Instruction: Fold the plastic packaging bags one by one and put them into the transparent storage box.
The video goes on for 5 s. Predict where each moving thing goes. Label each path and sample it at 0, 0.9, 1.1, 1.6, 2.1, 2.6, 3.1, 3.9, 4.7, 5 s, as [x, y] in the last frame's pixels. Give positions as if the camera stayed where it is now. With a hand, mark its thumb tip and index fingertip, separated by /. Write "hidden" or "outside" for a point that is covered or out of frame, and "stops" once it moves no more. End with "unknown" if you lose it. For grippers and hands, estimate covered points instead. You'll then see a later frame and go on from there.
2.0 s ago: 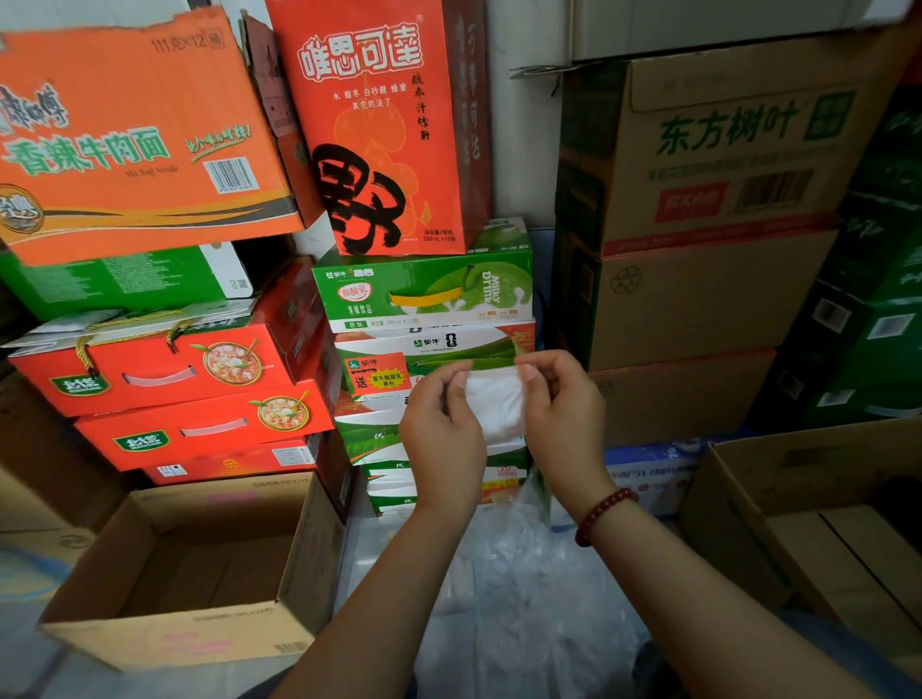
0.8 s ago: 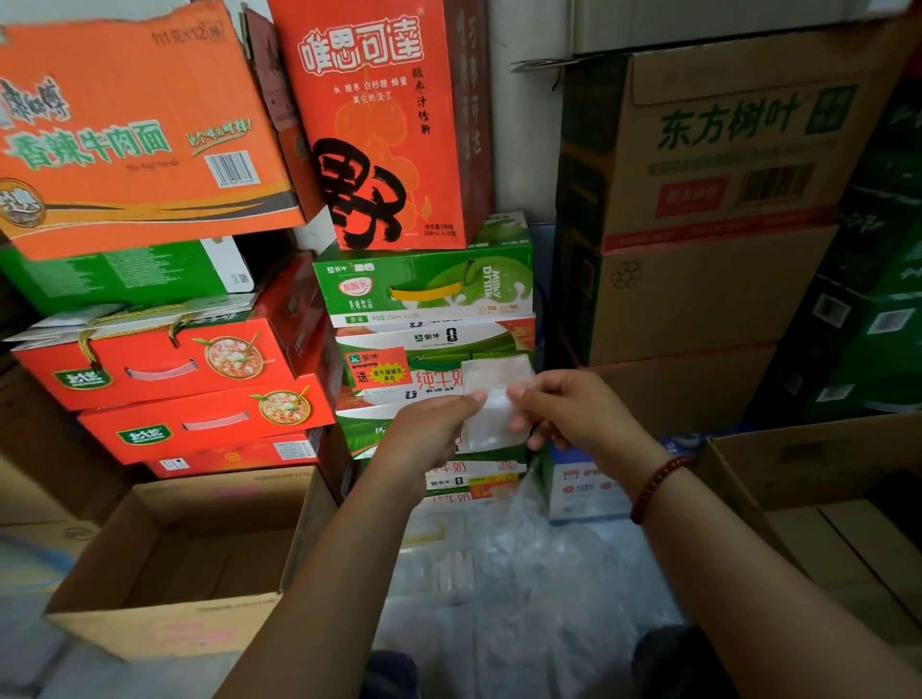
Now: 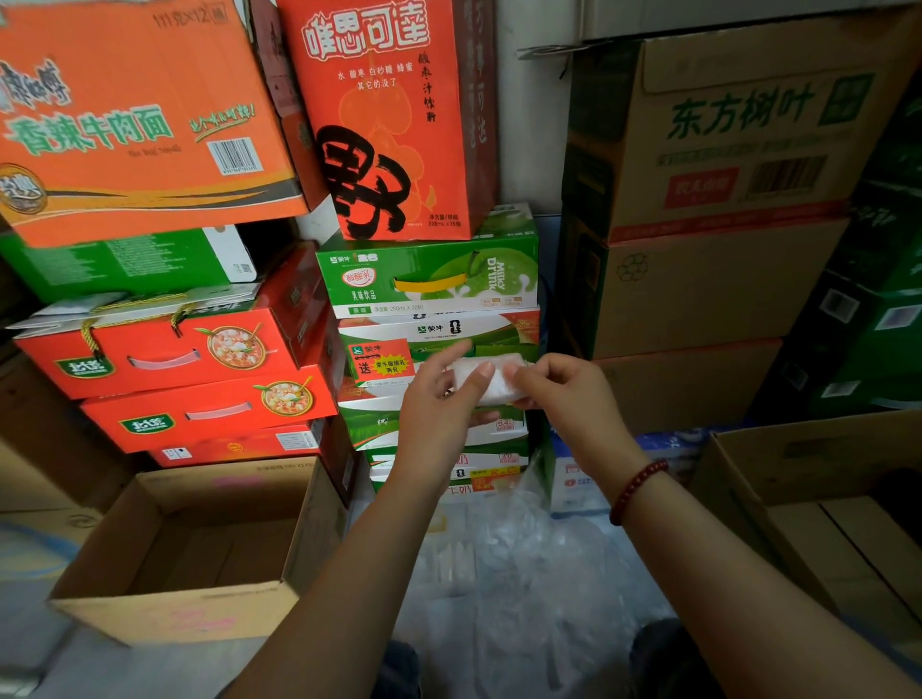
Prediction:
small folded whitish plastic bag: [488, 379] [433, 411] [436, 443] [441, 493] [440, 529] [445, 555] [443, 562] [445, 561] [453, 561] [455, 561]
left hand: [486, 367]/[471, 344] [425, 396]/[427, 395] [429, 427]/[430, 428] [436, 486]/[435, 479] [431, 523]/[433, 519] [437, 559]/[431, 552] [450, 560]/[446, 561] [442, 553]/[435, 560] [485, 538]/[478, 531] [501, 521]/[480, 501]
right hand: [509, 369]/[521, 394] [447, 401]/[445, 405] [449, 428]/[446, 430] [452, 480]/[449, 481] [445, 510]/[445, 513] [443, 536]/[445, 536] [441, 541]/[445, 545] [444, 543]/[443, 541] [522, 527]/[540, 508] [531, 520]/[553, 503]

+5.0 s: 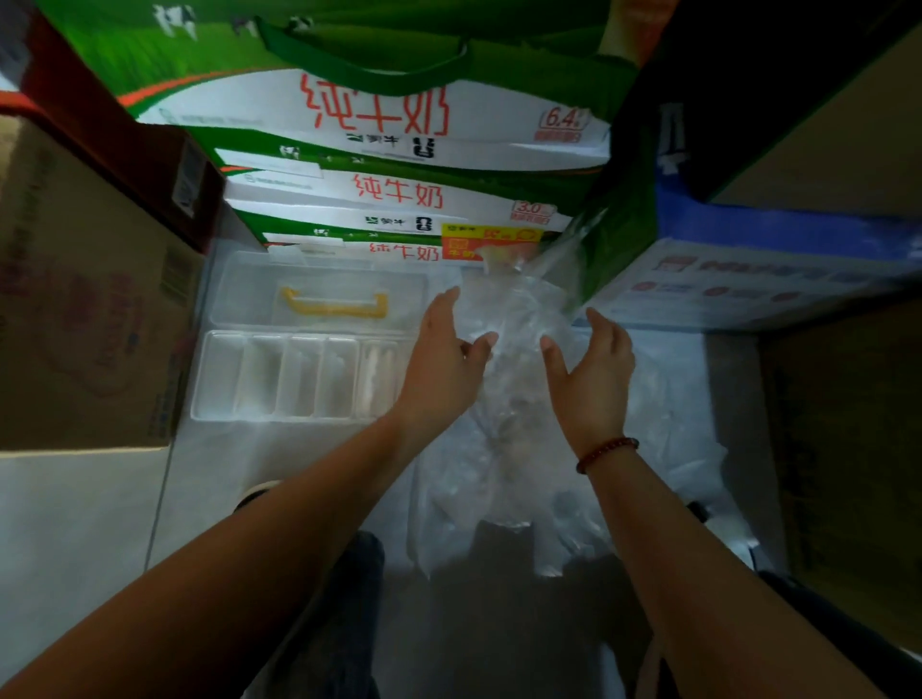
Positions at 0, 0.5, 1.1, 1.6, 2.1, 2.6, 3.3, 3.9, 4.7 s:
clear plastic bag with handles: [511, 324] [528, 313] [753, 58] hidden hidden hidden hidden hidden hidden
left hand: [490, 332]/[454, 285] [514, 277]/[509, 301] unknown
right hand: [544, 337]/[589, 310] [560, 304]/[566, 297] unknown

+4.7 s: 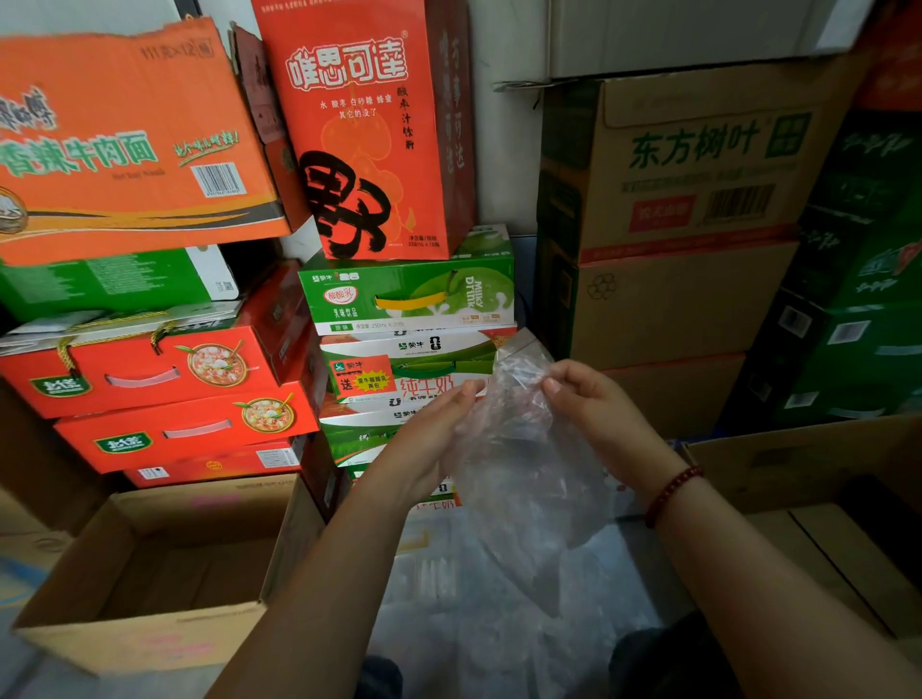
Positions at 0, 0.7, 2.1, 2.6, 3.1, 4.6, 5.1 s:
clear plastic bag with handles: [526, 461] [497, 448] [533, 451] [561, 448] [561, 449] [518, 426] [511, 419]
left hand: [480, 384]/[500, 383] [425, 376]/[425, 364] [457, 399]/[497, 412] [485, 433]/[489, 401] [451, 434]/[454, 434] [376, 395]/[376, 374] [371, 396]/[366, 377]
right hand: [544, 380]/[537, 392] [552, 371]/[544, 383] [586, 355]/[582, 364] [609, 352]/[597, 360] [614, 356]/[602, 369] [611, 351]/[591, 367] [608, 351]/[597, 352]

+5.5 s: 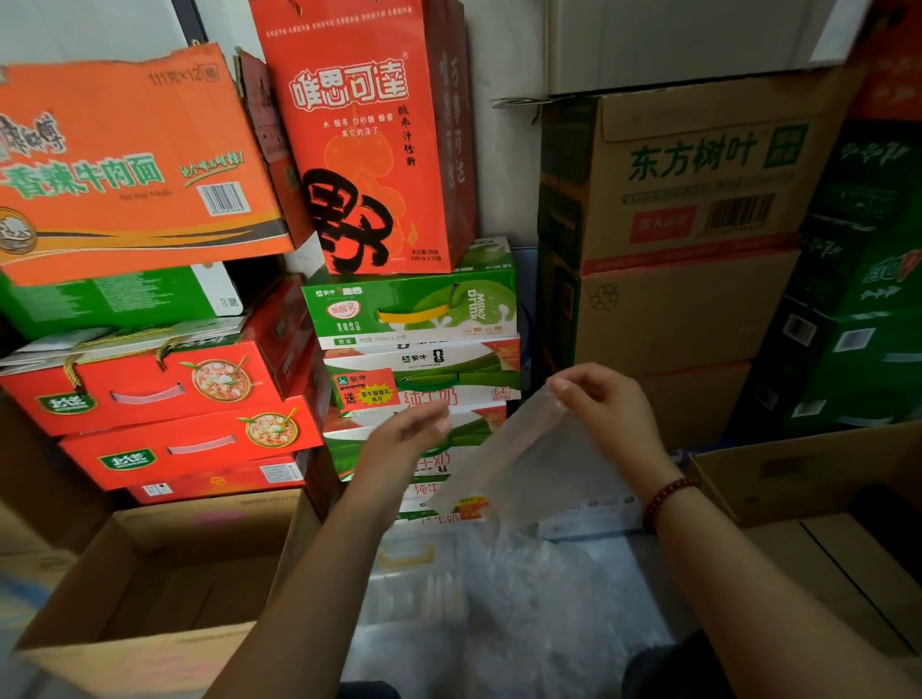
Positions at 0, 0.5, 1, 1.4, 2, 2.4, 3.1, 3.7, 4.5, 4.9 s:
clear plastic bag with handles: [533, 464] [496, 477] [495, 471] [515, 487] [470, 445] [445, 436] [439, 440] [462, 472] [515, 458] [497, 437]
left hand: [450, 424]/[449, 399] [465, 406]/[473, 402] [426, 384]/[438, 383] [513, 426]/[505, 381] [398, 375]/[410, 371] [365, 378]/[374, 370] [344, 371]/[367, 401] [417, 375]/[437, 400] [391, 381]/[446, 397] [433, 421]/[447, 407]
right hand: [557, 380]/[548, 382] [519, 423]/[521, 409] [550, 377]/[542, 376] [503, 409]/[498, 410] [543, 388]/[536, 432] [566, 376]/[546, 379] [586, 378]/[582, 387] [524, 414]/[515, 393] [556, 385]/[548, 399] [550, 403]/[539, 404]

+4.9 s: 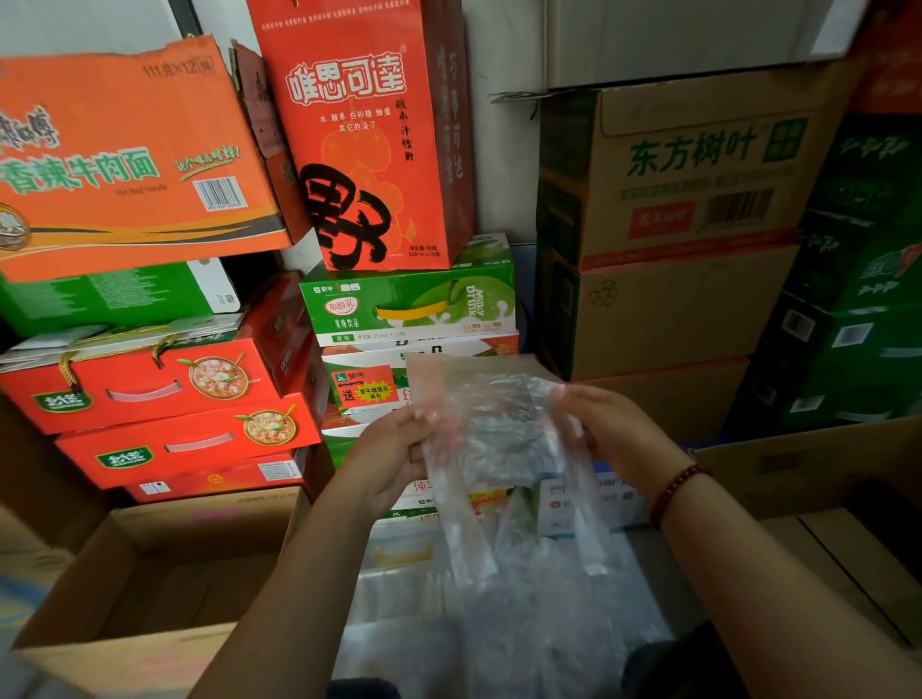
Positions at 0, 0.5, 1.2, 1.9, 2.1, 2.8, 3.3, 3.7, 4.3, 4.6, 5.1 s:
clear plastic bag with handles: [497, 432] [495, 435] [489, 446] [491, 449] [494, 447] [494, 444] [509, 471] [509, 519] [506, 436] [515, 432] [531, 429]
left hand: [432, 417]/[446, 403] [441, 424]/[442, 393] [430, 436]/[433, 409] [420, 406]/[423, 424] [415, 388]/[419, 416] [399, 376]/[410, 383] [423, 381]/[455, 421] [498, 468]/[495, 485] [472, 400]/[475, 408] [475, 401]/[484, 396] [477, 416]/[496, 411]
right hand: [549, 398]/[539, 399] [557, 386]/[539, 369] [548, 403]/[531, 389] [557, 384]/[554, 394] [563, 374]/[554, 386] [566, 362]/[557, 381] [566, 367]/[561, 384] [523, 401]/[521, 416] [514, 402]/[501, 406] [493, 431]/[495, 425] [506, 426]/[506, 418]

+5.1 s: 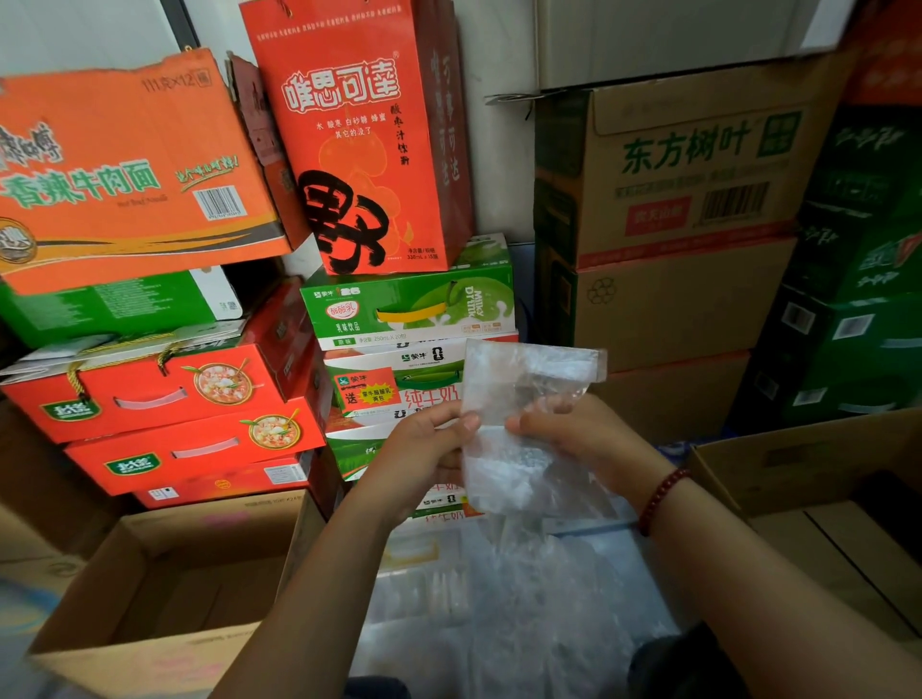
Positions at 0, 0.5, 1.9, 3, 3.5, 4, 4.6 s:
clear plastic bag with handles: [530, 428] [532, 418] [491, 418] [493, 395] [501, 383] [492, 393] [489, 395]
left hand: [476, 416]/[495, 411] [478, 419]/[496, 408] [452, 400]/[454, 383] [477, 412]/[464, 352] [475, 411]/[454, 345] [464, 388]/[470, 385] [462, 384]/[470, 385]
right hand: [505, 426]/[505, 417] [508, 412]/[512, 405] [546, 353]/[513, 374] [540, 382]/[527, 347] [546, 369]/[570, 329] [519, 398]/[537, 352] [524, 385]/[537, 364]

